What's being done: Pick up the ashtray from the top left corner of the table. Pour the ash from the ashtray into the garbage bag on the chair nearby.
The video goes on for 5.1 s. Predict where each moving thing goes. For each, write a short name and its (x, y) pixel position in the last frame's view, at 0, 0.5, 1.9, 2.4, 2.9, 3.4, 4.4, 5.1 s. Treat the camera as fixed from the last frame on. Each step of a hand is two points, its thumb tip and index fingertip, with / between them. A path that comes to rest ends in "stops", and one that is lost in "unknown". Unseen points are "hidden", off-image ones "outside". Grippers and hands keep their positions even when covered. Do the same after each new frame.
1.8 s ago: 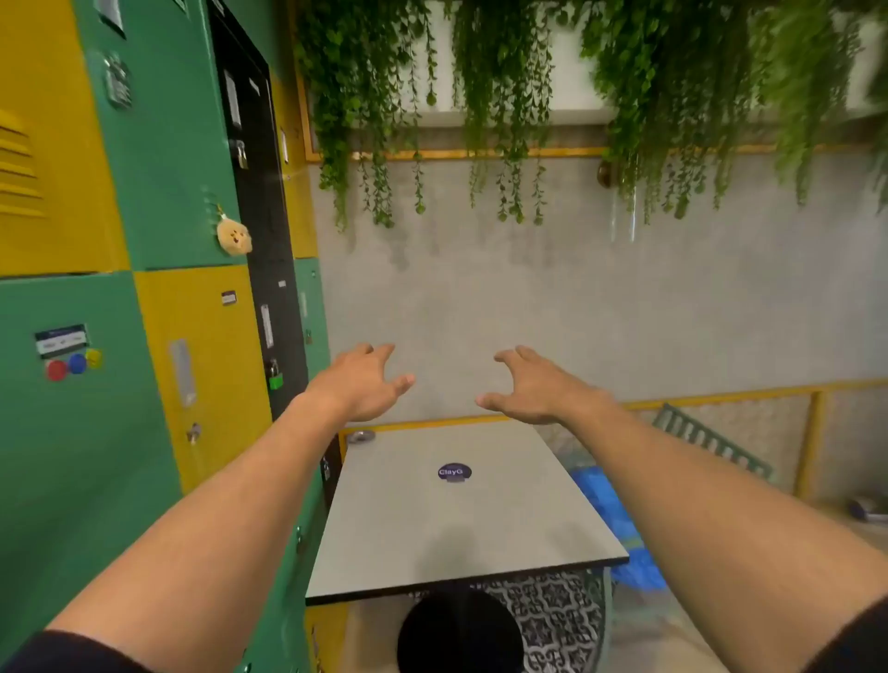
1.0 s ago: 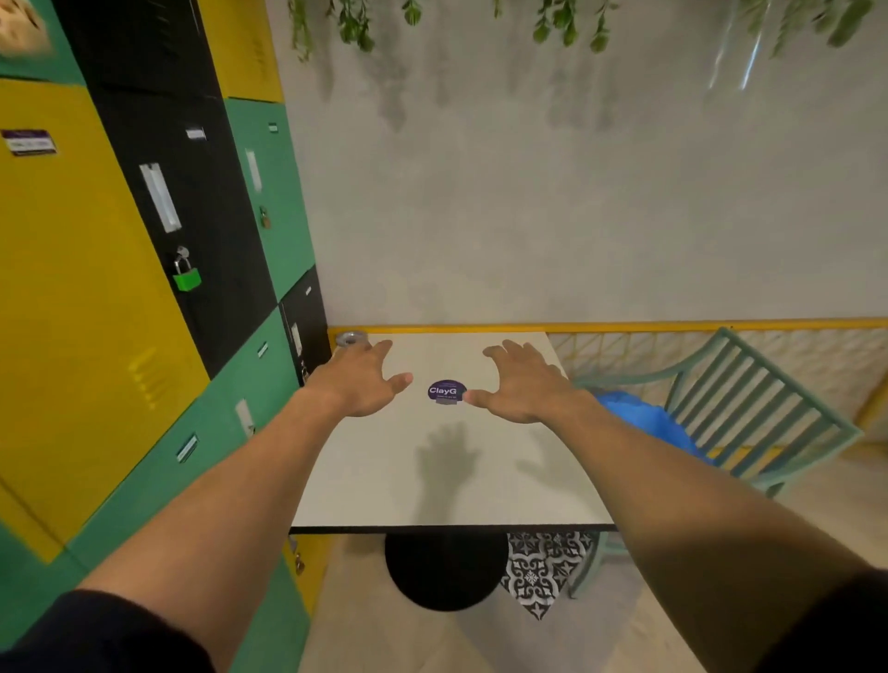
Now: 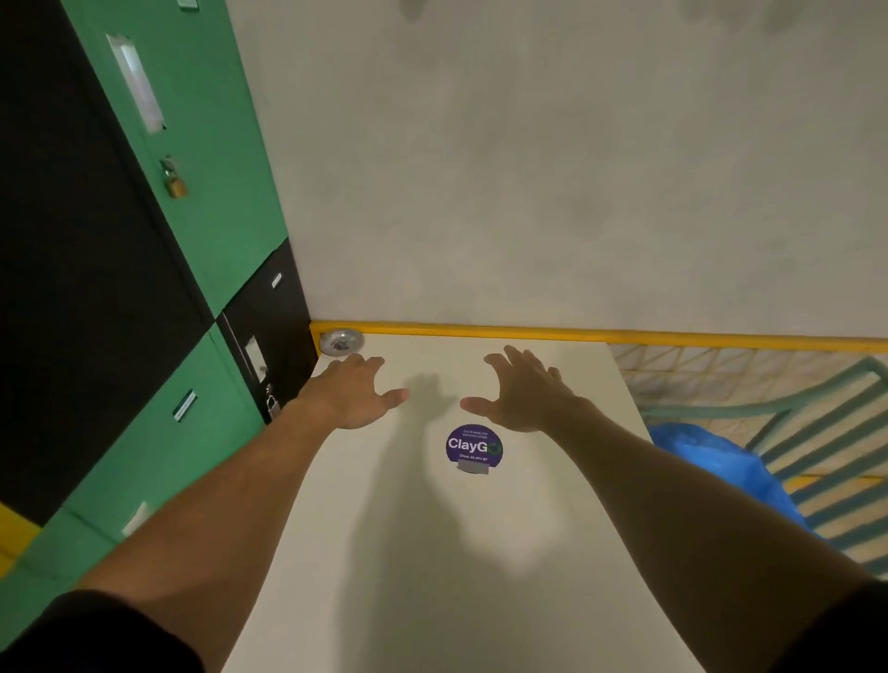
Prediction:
round metal ashtray: (341, 341) (341, 341) (343, 349) (348, 345) (380, 337) (442, 335) (667, 418) (721, 458)
left hand: (406, 390)/(378, 357) (378, 363)/(355, 348) (325, 350)/(321, 338) (330, 347)/(330, 336) (359, 338)/(364, 323) (420, 332)/(428, 316) (643, 403)/(648, 386) (672, 435)/(676, 438)
right hand: (461, 400)/(487, 357) (422, 371)/(439, 337) (357, 372)/(374, 343) (368, 352)/(382, 333) (400, 335)/(397, 334) (465, 335)/(461, 335) (704, 431)/(694, 426) (758, 473)/(749, 468)

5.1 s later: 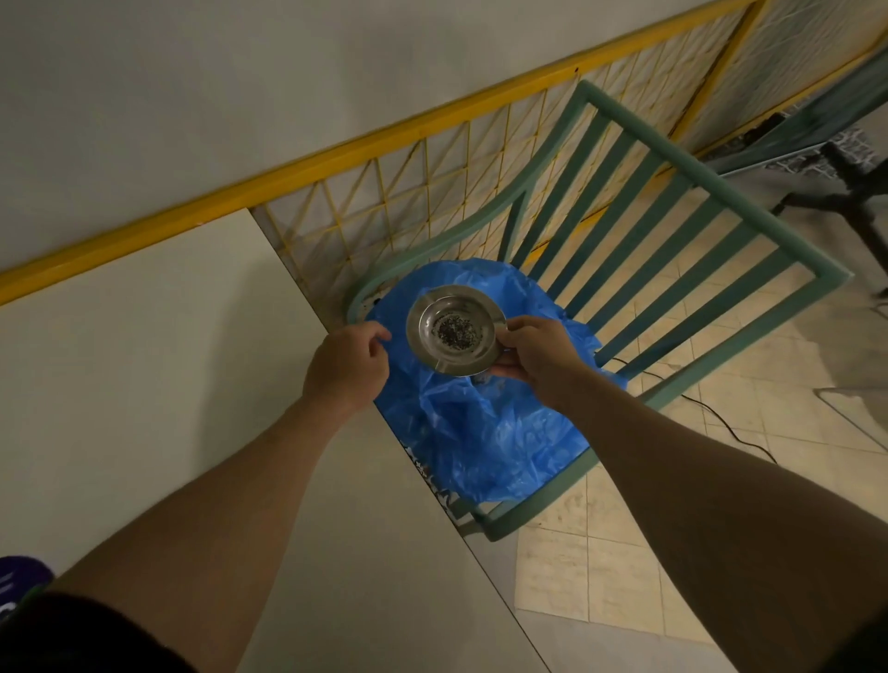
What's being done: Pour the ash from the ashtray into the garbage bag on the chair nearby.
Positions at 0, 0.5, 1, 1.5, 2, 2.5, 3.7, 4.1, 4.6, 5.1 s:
round metal ashtray: (457, 330) (481, 319) (520, 309) (524, 309) (513, 300) (504, 295) (508, 296) (512, 288) (515, 289) (519, 299)
left hand: (376, 345)/(389, 339) (400, 351)/(392, 369) (401, 350)/(395, 351) stops
right hand: (500, 337)/(489, 336) (519, 326)/(513, 325) (552, 317)/(551, 318) (550, 317)/(545, 319) (535, 308)/(534, 314) (527, 302)/(530, 308) (532, 301)/(529, 307) (534, 298)/(533, 304) (538, 303)/(536, 307) (548, 307)/(541, 310)

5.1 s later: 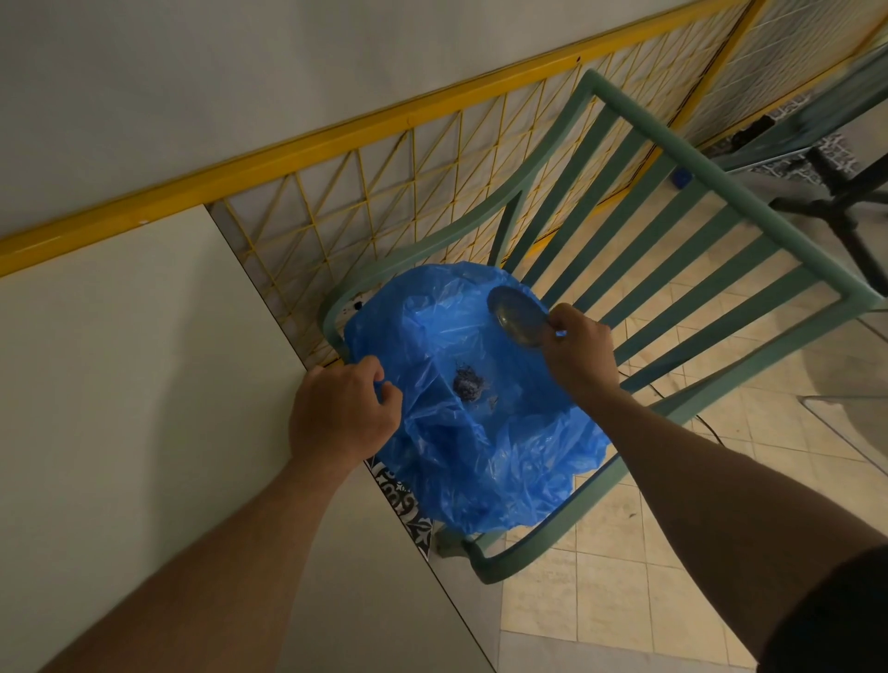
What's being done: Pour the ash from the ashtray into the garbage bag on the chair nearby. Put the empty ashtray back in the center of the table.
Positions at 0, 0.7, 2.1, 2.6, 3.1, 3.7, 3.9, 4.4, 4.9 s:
round metal ashtray: (519, 316) (531, 319) (310, 553) outside outside outside outside outside outside
left hand: (387, 380)/(380, 380) (387, 380)/(379, 384) (209, 573)/(222, 551) outside outside outside outside outside outside
right hand: (551, 326)/(544, 330) (559, 342)/(561, 338) (365, 568)/(361, 566) outside outside outside outside outside outside

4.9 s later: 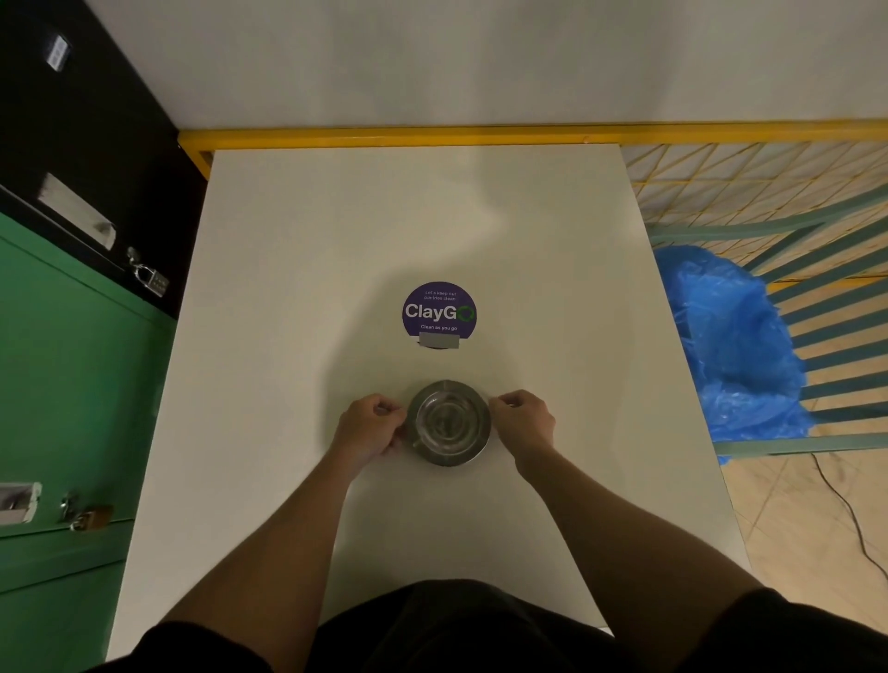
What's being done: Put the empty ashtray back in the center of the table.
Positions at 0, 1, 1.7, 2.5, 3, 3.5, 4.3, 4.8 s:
round metal ashtray: (448, 423) (446, 424) (445, 395) (441, 314) stops
left hand: (402, 415)/(401, 415) (406, 425)/(405, 415) (408, 401)/(408, 394) (407, 320)/(407, 313) (401, 309)/(400, 303) (406, 311)/(406, 303) (399, 307)/(399, 306) (409, 311)/(407, 306)
right hand: (494, 400)/(492, 403) (489, 422)/(486, 419) (486, 395)/(482, 393) (478, 317)/(474, 314) (480, 300)/(479, 301) (477, 306)/(475, 302) (479, 299)/(479, 299) (480, 306)/(474, 300)

